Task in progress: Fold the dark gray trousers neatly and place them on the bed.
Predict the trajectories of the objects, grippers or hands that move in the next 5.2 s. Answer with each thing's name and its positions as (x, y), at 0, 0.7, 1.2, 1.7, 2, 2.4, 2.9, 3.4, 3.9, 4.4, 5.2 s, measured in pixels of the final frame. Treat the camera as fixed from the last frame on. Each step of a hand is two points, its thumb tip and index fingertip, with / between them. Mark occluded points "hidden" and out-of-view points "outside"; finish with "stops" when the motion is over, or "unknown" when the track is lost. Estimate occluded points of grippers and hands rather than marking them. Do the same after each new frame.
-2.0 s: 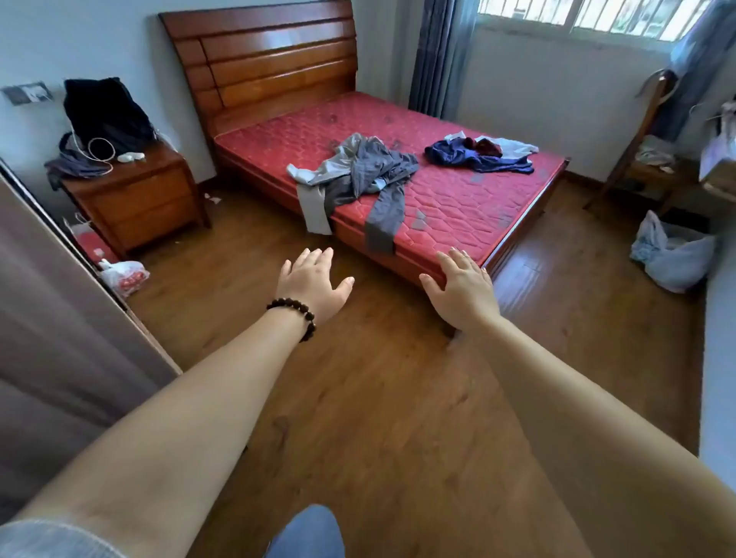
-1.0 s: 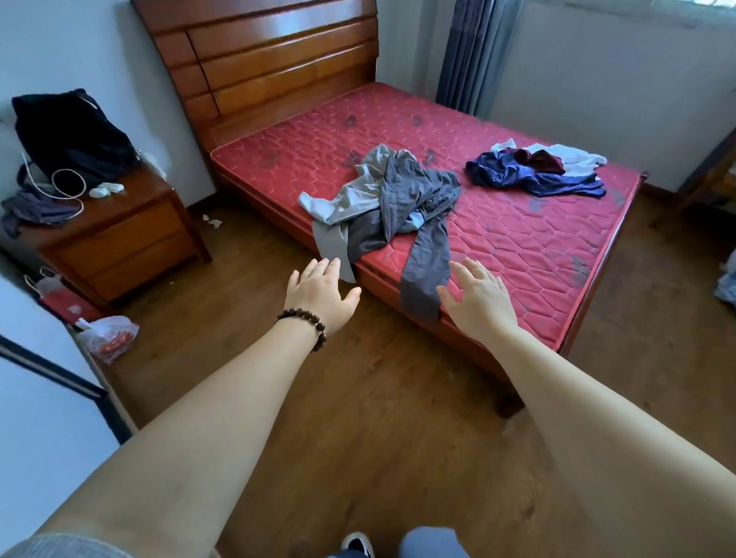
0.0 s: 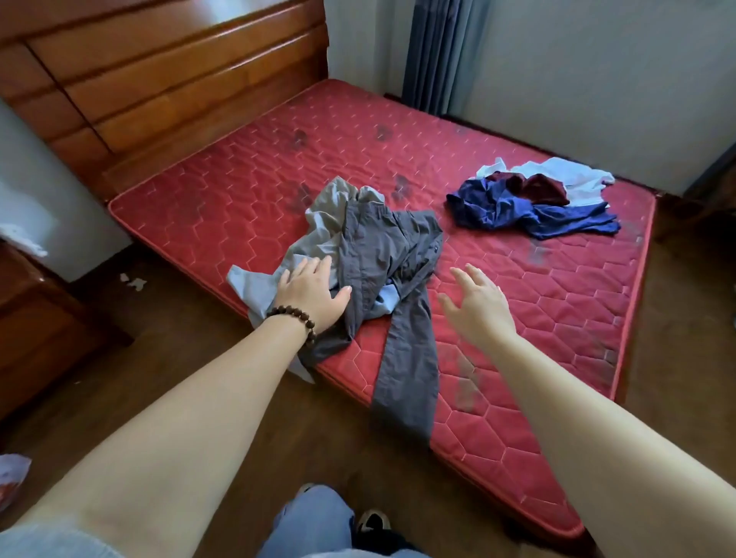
dark gray trousers: (385, 262) (385, 262) (385, 262) (385, 262) (385, 262) (384, 259) (385, 235) (420, 183) (508, 97) (519, 33) (546, 3)
left hand: (346, 284)/(326, 253) (348, 187)/(339, 171) (354, 175)/(348, 162) (367, 202)/(362, 189) (372, 216)/(362, 200) (372, 219)/(362, 215) (377, 189)/(360, 191) (422, 116)/(400, 122) outside outside outside
right hand: (441, 293)/(454, 266) (407, 204)/(421, 192) (403, 191)/(416, 183) (398, 210)/(404, 201) (391, 220)/(391, 201) (393, 220)/(401, 211) (410, 197)/(425, 194) (463, 136)/(487, 139) (615, 62)/(667, 59) outside outside

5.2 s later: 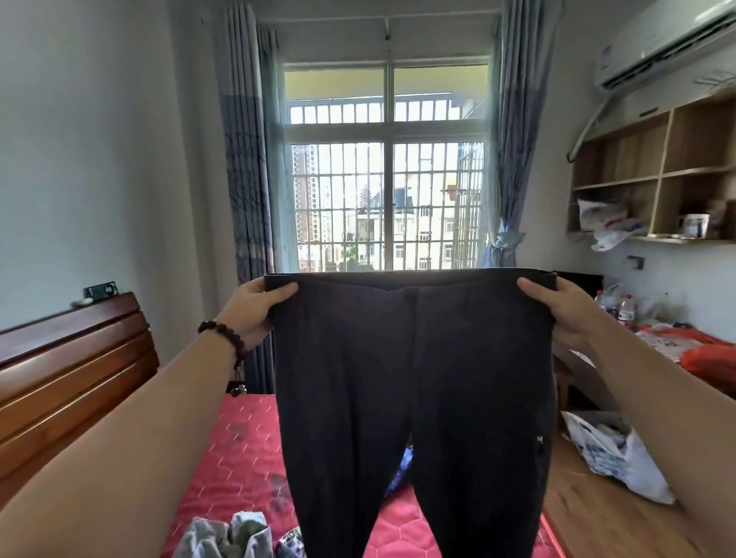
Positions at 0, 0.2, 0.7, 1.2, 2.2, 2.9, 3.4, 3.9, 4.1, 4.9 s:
dark gray trousers: (412, 408) (418, 420) (422, 398) (394, 407) (402, 389) (388, 410) (400, 471) outside outside outside
left hand: (297, 287)/(301, 281) (304, 297)/(313, 301) (394, 289)/(400, 294) (379, 288)/(390, 289) (358, 287)/(361, 281) (337, 265)/(341, 268) (313, 272)/(320, 271) (534, 472)/(551, 453) outside outside
right hand: (515, 283)/(509, 281) (521, 287)/(514, 292) (449, 280)/(440, 292) (431, 275)/(409, 293) (436, 259)/(432, 258) (433, 354)/(438, 342) (495, 499)/(489, 483) outside outside outside

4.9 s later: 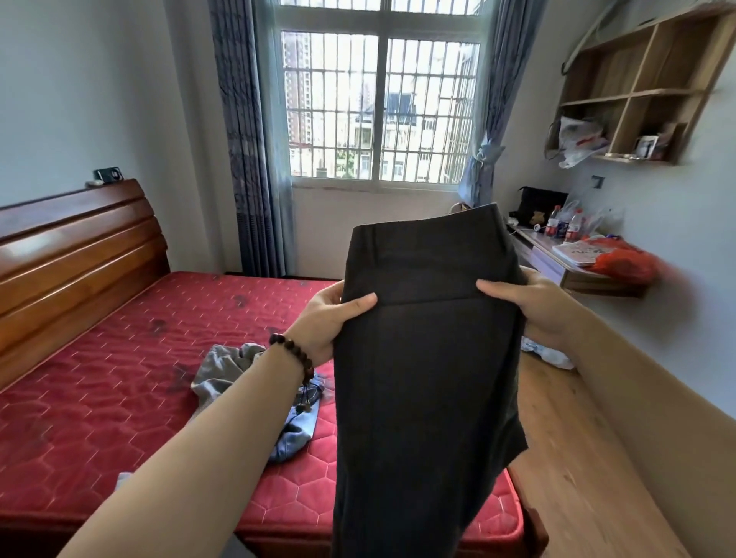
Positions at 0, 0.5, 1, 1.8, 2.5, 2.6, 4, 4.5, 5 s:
dark gray trousers: (425, 403) (408, 395) (381, 366) (379, 414) (379, 433) (380, 432) (381, 449) stops
left hand: (374, 298)/(378, 288) (370, 289)/(368, 283) (359, 271)/(353, 266) (360, 328)/(352, 324) (355, 360)/(350, 355) (357, 357)/(357, 357) (369, 396)/(367, 391) (367, 432)/(366, 426) (353, 477)/(352, 463)
right hand: (478, 284)/(469, 270) (431, 291)/(434, 277) (401, 273)/(404, 269) (391, 328)/(400, 330) (391, 363)/(396, 360) (392, 362)/(397, 364) (378, 394)/(383, 386) (379, 430)/(383, 421) (377, 475)/(382, 462)

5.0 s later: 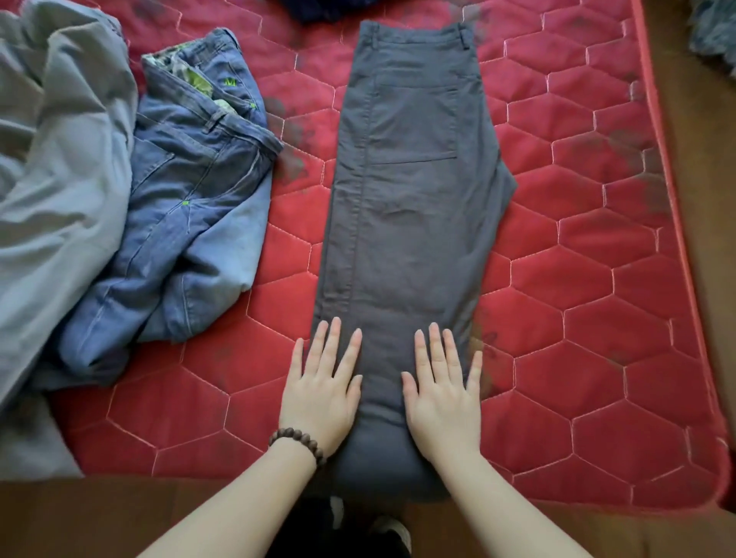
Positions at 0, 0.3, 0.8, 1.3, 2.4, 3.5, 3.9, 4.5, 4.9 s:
dark gray trousers: (408, 253) (408, 253) (408, 253) (400, 248) (408, 261) (395, 267) (406, 235) (412, 212) (413, 215)
left hand: (355, 377)/(351, 336) (363, 452)/(351, 402) (332, 442)/(316, 413) (289, 439)/(288, 455) (315, 454)/(314, 465) (355, 184)/(355, 181) (347, 131)/(347, 132) (351, 70)/(348, 76) (402, 96)/(397, 68)
right hand: (409, 375)/(422, 338) (384, 448)/(397, 401) (426, 447)/(464, 413) (412, 469)/(416, 482) (427, 474)/(434, 514) (483, 188)/(480, 200) (504, 154)/(509, 162) (472, 74)/(478, 85) (408, 108)/(409, 81)

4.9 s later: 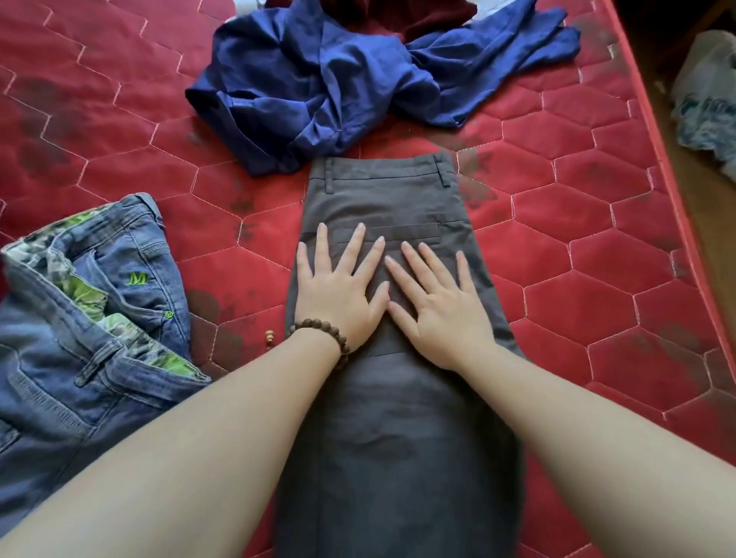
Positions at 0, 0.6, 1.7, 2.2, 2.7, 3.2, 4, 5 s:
left hand: (384, 283)/(377, 238) (387, 276)/(376, 231) (368, 266)/(347, 223) (368, 264)/(348, 217) (389, 401)/(382, 342) (369, 507)/(360, 437) outside outside
right hand: (393, 299)/(393, 257) (428, 441)/(463, 389) (357, 208)/(350, 178) (421, 284)/(432, 244) (406, 384)/(417, 334) (393, 509)/(405, 450) outside outside

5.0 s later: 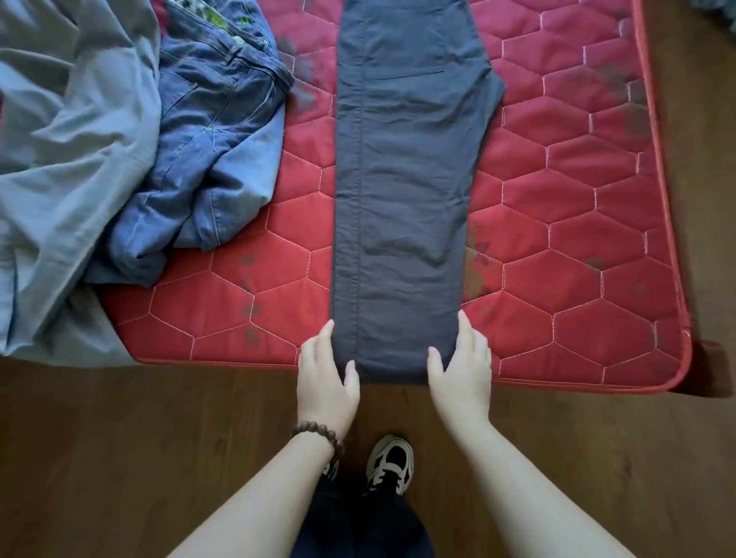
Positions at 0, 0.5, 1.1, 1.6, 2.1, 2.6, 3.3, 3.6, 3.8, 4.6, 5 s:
dark gray trousers: (403, 184) (400, 198) (407, 174) (409, 156) (404, 160) (405, 152) (406, 130) (407, 139) (405, 143) (405, 133) (405, 121)
left hand: (351, 361)/(332, 325) (335, 361)/(331, 340) (340, 243)/(362, 237) (349, 169)/(354, 166) (354, 152)/(353, 171) (347, 181)/(340, 189) (349, 199)/(355, 204) (346, 248)/(351, 256) (349, 261)/(349, 275) (352, 159)/(345, 162) (381, 165)/(376, 138)
right hand: (433, 347)/(463, 314) (438, 371)/(436, 381) (482, 271)/(452, 244) (444, 150)/(450, 155) (443, 101)/(455, 103) (439, 176)/(446, 189) (437, 192)/(429, 201) (437, 242)/(431, 249) (433, 262)/(427, 270) (431, 162)/(429, 160) (388, 168)/(387, 139)

